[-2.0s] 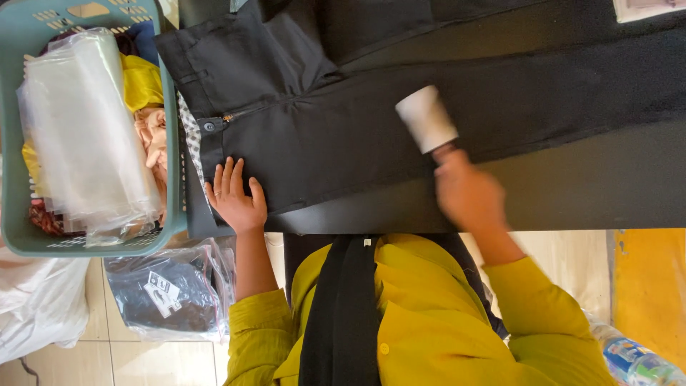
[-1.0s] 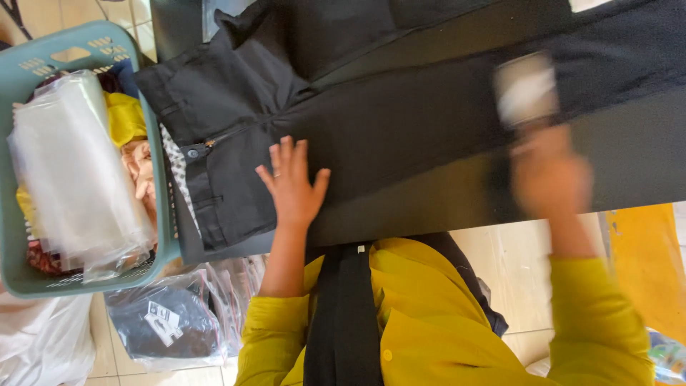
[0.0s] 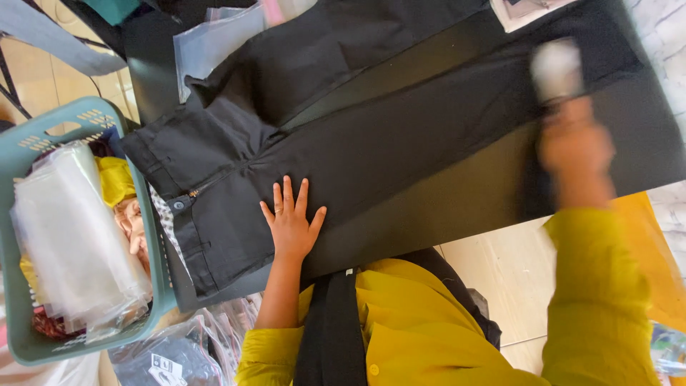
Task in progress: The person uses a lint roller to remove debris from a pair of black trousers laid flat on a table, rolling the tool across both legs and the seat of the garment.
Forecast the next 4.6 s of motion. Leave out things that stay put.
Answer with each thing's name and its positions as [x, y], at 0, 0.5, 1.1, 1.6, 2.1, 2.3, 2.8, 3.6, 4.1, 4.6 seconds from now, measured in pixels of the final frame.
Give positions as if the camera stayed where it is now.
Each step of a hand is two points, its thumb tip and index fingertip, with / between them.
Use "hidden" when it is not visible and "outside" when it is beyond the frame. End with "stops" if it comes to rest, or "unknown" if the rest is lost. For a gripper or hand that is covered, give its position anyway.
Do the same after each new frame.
lint roller with grey handle: [561, 88] [439, 168] [428, 167] [442, 139] [540, 92] [389, 181] [472, 118] [282, 229] [308, 137] [306, 133]
left hand: [324, 208]/[305, 180] [323, 208]/[305, 182] [323, 209]/[304, 182] [324, 208]/[306, 182] [324, 209]/[304, 181] [323, 209]/[303, 182] [324, 209]/[304, 182] [230, 237]/[204, 223] [229, 234]/[203, 222] [217, 237]/[203, 222]
right hand: [553, 118]/[569, 114] [459, 200]/[459, 195] [444, 193]/[444, 184] [452, 165]/[456, 162] [530, 118]/[548, 110] [405, 210]/[402, 194] [472, 149]/[480, 141] [304, 246]/[313, 237] [323, 163]/[336, 159] [319, 158]/[326, 148]

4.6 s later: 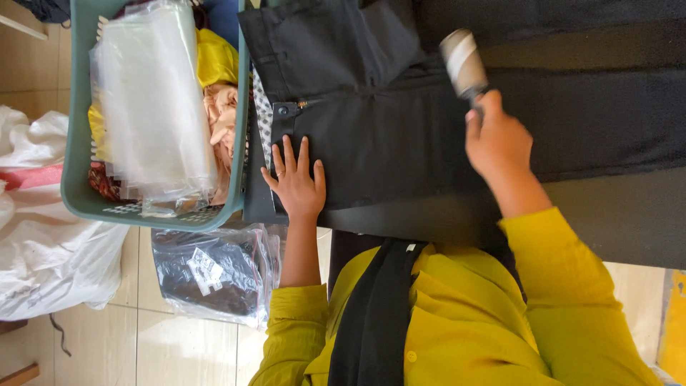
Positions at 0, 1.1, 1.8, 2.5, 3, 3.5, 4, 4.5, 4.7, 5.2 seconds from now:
lint roller with grey handle: [469, 81] [399, 121] [394, 119] [396, 153] [421, 150] [595, 75] [450, 164] outside [470, 185] outside
left hand: [315, 160]/[306, 139] [244, 177]/[260, 150] [250, 175]/[257, 155] [260, 172]/[257, 156] [272, 170]/[268, 156] [312, 168]/[308, 152] [310, 167]/[307, 153] [363, 161]/[347, 135] [393, 156]/[374, 126] [396, 157]/[375, 127]
right hand: [472, 115]/[482, 107] [415, 153]/[419, 144] [408, 152]/[413, 144] [414, 180]/[422, 179] [438, 182]/[446, 175] [585, 111]/[601, 104] [465, 198]/[472, 190] [653, 159]/outside [488, 215]/[490, 213] outside

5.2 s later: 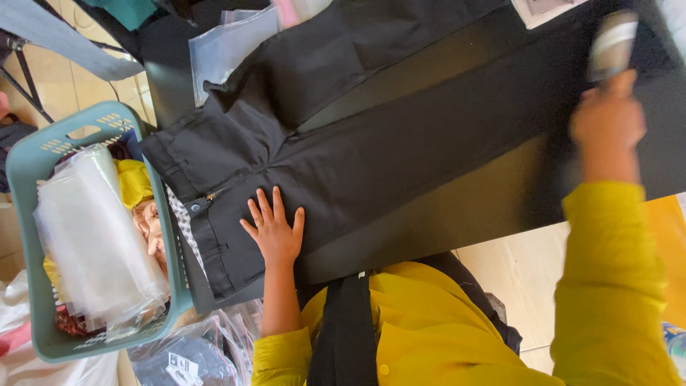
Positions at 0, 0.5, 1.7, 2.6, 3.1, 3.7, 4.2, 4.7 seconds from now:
lint roller with grey handle: [609, 62] [447, 125] [585, 102] [618, 103] [590, 99] [617, 97] [442, 157] [612, 83]
right hand: [592, 94]/[629, 76] [458, 156]/[477, 162] [579, 148]/[607, 134] [605, 133]/[624, 127] [581, 129]/[607, 114] [607, 126]/[638, 111] [463, 183]/[464, 172] [598, 116]/[624, 104]

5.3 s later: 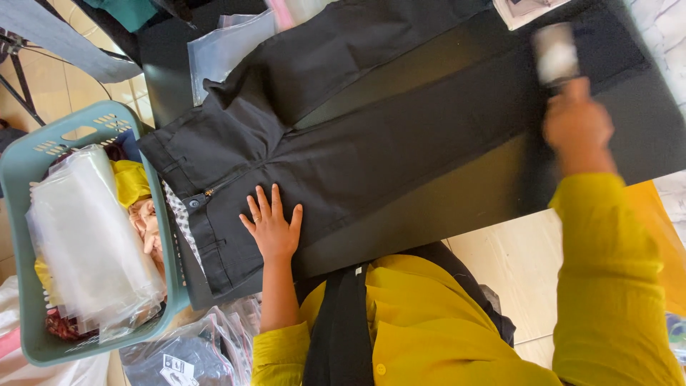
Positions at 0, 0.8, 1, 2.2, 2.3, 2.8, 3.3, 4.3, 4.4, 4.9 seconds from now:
lint roller with grey handle: [560, 70] [444, 121] [610, 66] [468, 145] [515, 115] [517, 106] [509, 75] [398, 202] [423, 177] [431, 163]
left hand: [299, 205]/[274, 187] [298, 206]/[274, 188] [299, 206]/[274, 186] [297, 207]/[272, 188] [298, 206]/[273, 188] [301, 209]/[274, 189] [308, 235]/[304, 230] [309, 238]/[303, 229] stops
right hand: [558, 105]/[575, 99] [463, 148]/[469, 140] [601, 95]/[622, 84] [493, 165]/[489, 165] [538, 136]/[536, 142] [531, 137]/[525, 129] [511, 118]/[519, 104] [424, 239]/[419, 224] [444, 221]/[443, 208] [463, 208]/[466, 207]

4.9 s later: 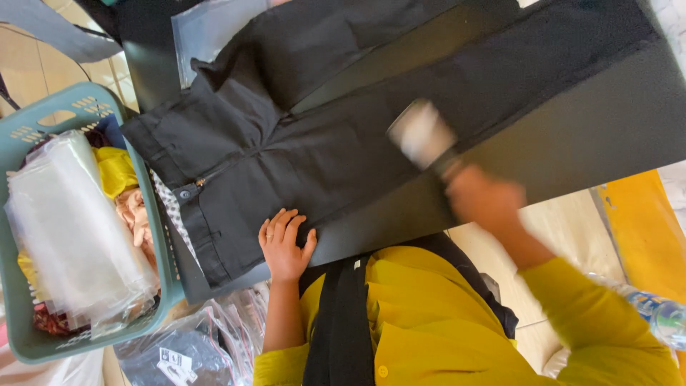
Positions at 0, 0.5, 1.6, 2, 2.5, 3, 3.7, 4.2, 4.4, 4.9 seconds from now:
lint roller with grey handle: [434, 149] [668, 68] [417, 103] [413, 104] [382, 106] [382, 106] [382, 106] [382, 106] [383, 103] [432, 67]
black trousers: [327, 110] [327, 110] [327, 110] [327, 110] [327, 110] [327, 110] [327, 110] [327, 110] [327, 112] [342, 168]
left hand: [313, 228]/[305, 219] [314, 227]/[305, 220] [322, 204]/[317, 198] [320, 205]/[315, 199] [318, 208]/[315, 200] [318, 208]/[315, 201] [338, 216]/[317, 202] [308, 229]/[320, 216] [274, 242]/[285, 230] [198, 318]/[211, 312]
right hand: [468, 196]/[471, 195] [647, 104]/[664, 95] [551, 66]/[583, 39] [442, 108]/[459, 59] [590, 15]/outside [530, 63]/[557, 22] [597, 45]/[638, 27] [399, 160]/[395, 132] [364, 158]/[369, 142] [448, 113]/[461, 82]

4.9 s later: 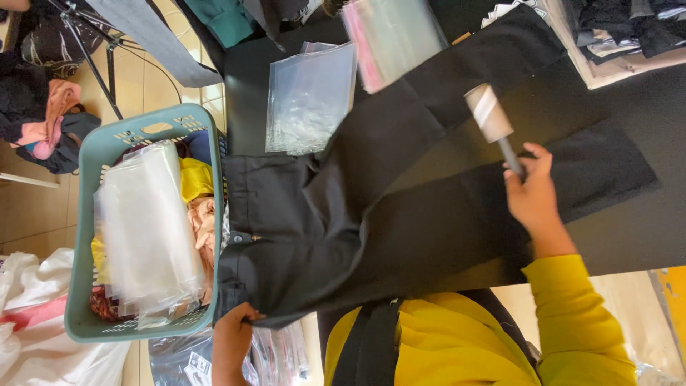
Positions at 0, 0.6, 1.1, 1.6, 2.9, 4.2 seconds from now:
lint roller with grey handle: [497, 131] [470, 33] [446, 38] [613, 102] [595, 61] [574, 215]
left hand: [241, 328]/[254, 325] [259, 312]/[276, 300] [270, 288]/[270, 291] [267, 284]/[274, 292] [196, 190]/[186, 181] [247, 328]/[260, 298]
right hand: [511, 174]/[527, 148] [472, 69]/[482, 53] [442, 75]/[449, 46] [550, 143]/[542, 123] [565, 153]/[571, 126] [573, 277]/[551, 249]

